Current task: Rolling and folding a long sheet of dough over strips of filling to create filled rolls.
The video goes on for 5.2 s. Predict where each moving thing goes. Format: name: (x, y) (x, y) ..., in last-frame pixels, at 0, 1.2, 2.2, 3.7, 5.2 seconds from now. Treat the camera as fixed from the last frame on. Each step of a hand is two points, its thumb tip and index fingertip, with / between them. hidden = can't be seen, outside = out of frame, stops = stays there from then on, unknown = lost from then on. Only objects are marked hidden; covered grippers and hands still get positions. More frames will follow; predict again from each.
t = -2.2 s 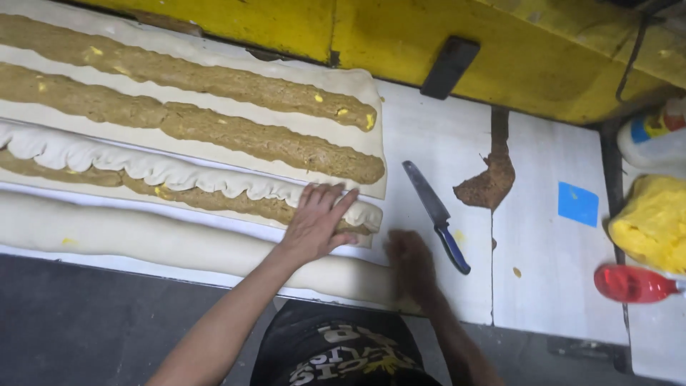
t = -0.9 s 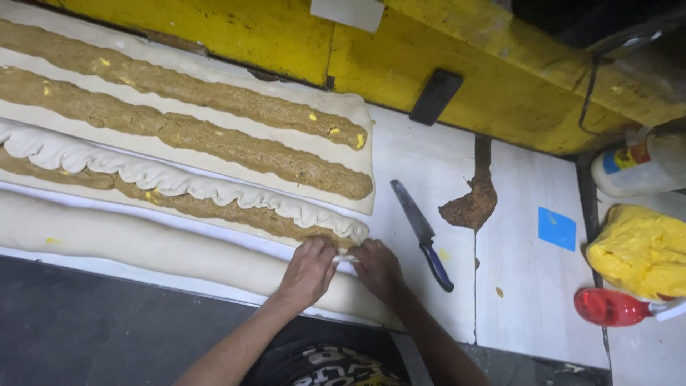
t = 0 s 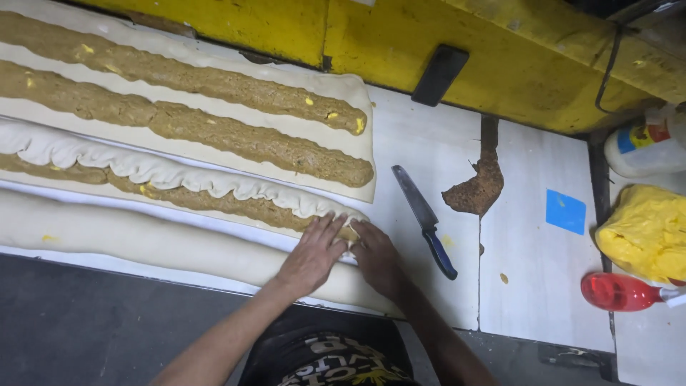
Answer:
long pleated dough strip with brown filling: (177, 180) (148, 175) (143, 178) (150, 170) (125, 168)
left hand: (343, 255)/(340, 251) (312, 242)/(310, 230) (296, 261)/(295, 261) (322, 197)/(311, 198) (263, 217)/(268, 215)
right hand: (353, 252)/(354, 249) (338, 237)/(334, 204) (317, 246)/(317, 242) (338, 223)/(334, 211) (286, 230)/(292, 223)

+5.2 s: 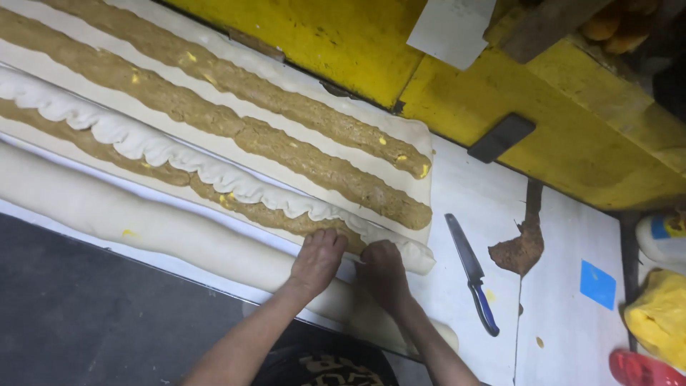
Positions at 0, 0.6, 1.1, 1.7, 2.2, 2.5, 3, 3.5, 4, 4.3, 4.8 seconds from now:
long pleated dough strip with brown filling: (220, 180) (224, 178) (218, 178) (227, 179) (236, 180) (235, 183) (233, 183) (230, 181) (203, 170) (199, 170) (199, 178)
left hand: (336, 247)/(339, 245) (330, 257)/(329, 252) (342, 235)/(343, 234) (346, 224)/(345, 219) (357, 233)/(360, 233) (359, 233)/(362, 234) (355, 221)/(351, 221) (360, 222)/(354, 226) (322, 237)/(329, 227) (295, 247)/(305, 242) (325, 231)/(326, 228)
right hand: (357, 263)/(361, 257) (342, 263)/(346, 261) (344, 246)/(351, 224) (347, 233)/(361, 219) (376, 247)/(376, 240) (361, 256)/(366, 253) (377, 236)/(376, 233) (367, 233)/(364, 235) (335, 252)/(344, 228) (317, 253)/(333, 213) (328, 251)/(331, 232)

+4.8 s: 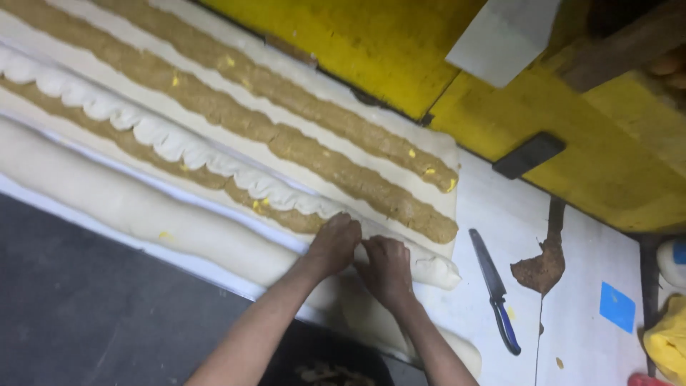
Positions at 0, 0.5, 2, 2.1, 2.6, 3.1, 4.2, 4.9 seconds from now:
long pleated dough strip with brown filling: (236, 177) (237, 168) (241, 173) (244, 169) (237, 166) (244, 170) (249, 170) (253, 173)
left hand: (356, 235)/(356, 232) (321, 246)/(326, 236) (324, 244)/(328, 242) (329, 243)/(333, 240) (333, 227)/(340, 225) (341, 202)/(338, 193) (354, 214)/(354, 218) (360, 211)/(354, 210)
right hand: (359, 255)/(362, 236) (341, 246)/(346, 245) (342, 253)/(343, 249) (336, 246)/(339, 244) (342, 234)/(343, 224) (343, 209)/(351, 204) (368, 239)/(368, 232) (371, 227)/(366, 222)

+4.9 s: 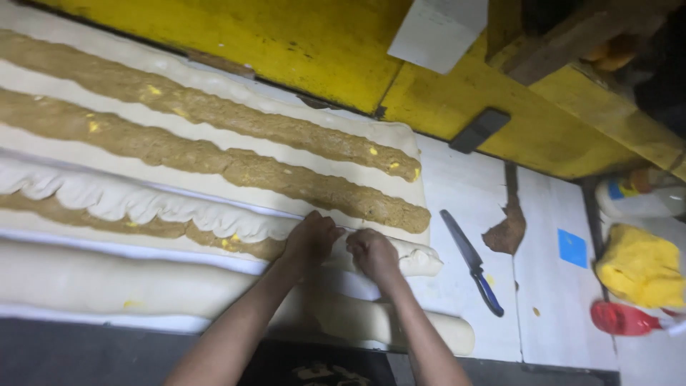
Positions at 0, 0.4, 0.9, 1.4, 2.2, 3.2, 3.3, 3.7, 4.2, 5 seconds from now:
long pleated dough strip with brown filling: (220, 219) (213, 222) (184, 220) (172, 208) (175, 205) (160, 209) (157, 210) (160, 211) (170, 214) (169, 209)
left hand: (339, 231)/(334, 231) (338, 229)/(334, 231) (296, 258)/(298, 248) (275, 255)/(279, 253) (270, 263)/(279, 260) (266, 274)/(254, 252) (260, 263)/(254, 247) (267, 273)/(260, 256) (272, 267)/(272, 261) (275, 236)/(275, 228)
right hand: (354, 244)/(348, 239) (347, 265)/(347, 238) (320, 283)/(325, 234) (303, 270)/(308, 227) (312, 262)/(310, 256) (280, 265)/(285, 259) (276, 264)/(283, 258) (275, 267)/(282, 263) (292, 267)/(292, 260) (283, 246)/(283, 238)

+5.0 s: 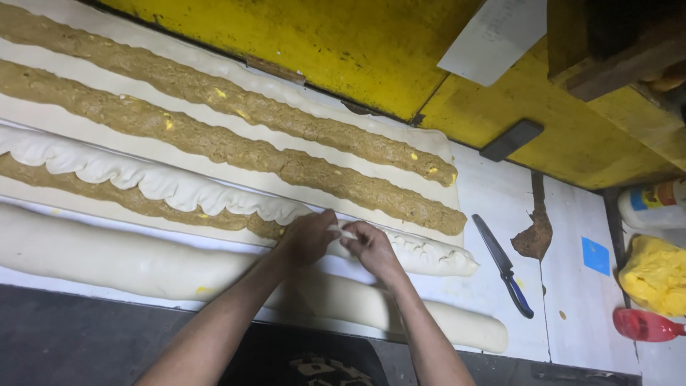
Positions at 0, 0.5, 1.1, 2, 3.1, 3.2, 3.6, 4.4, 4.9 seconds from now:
long pleated dough strip with brown filling: (242, 204) (246, 203) (250, 206) (241, 202) (209, 196) (207, 202) (207, 198) (201, 202) (200, 197)
left hand: (337, 233)/(335, 227) (355, 219)/(362, 203) (355, 234)/(353, 236) (345, 219)/(342, 217) (281, 243)/(284, 239) (277, 243)/(281, 235) (288, 248)/(284, 231) (269, 248)/(272, 243) (273, 254)/(272, 253)
right hand: (342, 243)/(342, 236) (354, 231)/(351, 211) (359, 258)/(358, 248) (347, 252)/(347, 233) (301, 256)/(303, 250) (303, 257)/(307, 254) (301, 252)/(313, 245) (287, 256)/(293, 244) (283, 257)/(288, 249)

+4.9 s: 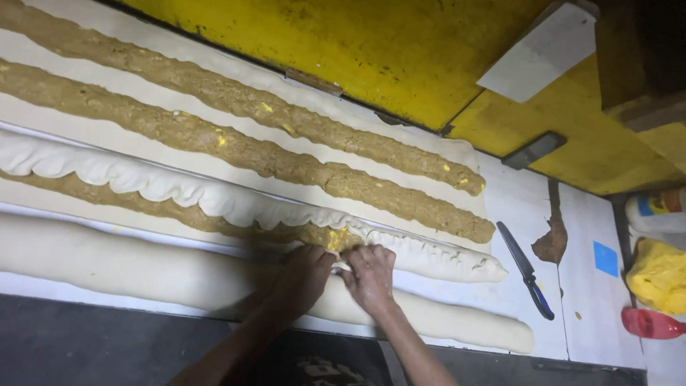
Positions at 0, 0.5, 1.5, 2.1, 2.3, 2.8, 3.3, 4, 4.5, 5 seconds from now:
long pleated dough strip with brown filling: (259, 212) (270, 214) (279, 214) (274, 212) (277, 212) (255, 217) (233, 204) stops
left hand: (331, 268)/(329, 267) (344, 226)/(339, 226) (367, 233)/(361, 235) (355, 219)/(353, 221) (359, 226)/(352, 227) (303, 247)/(301, 245) (294, 246)/(296, 239) (285, 240)/(285, 238) (284, 250)/(279, 239) (300, 232)/(303, 222)
right hand: (338, 271)/(344, 263) (354, 241)/(351, 236) (361, 258)/(364, 249) (377, 242)/(372, 232) (371, 249)/(364, 234) (335, 255)/(344, 218) (312, 256)/(312, 242) (308, 255)/(310, 243) (295, 251)/(301, 243) (306, 246)/(307, 242)

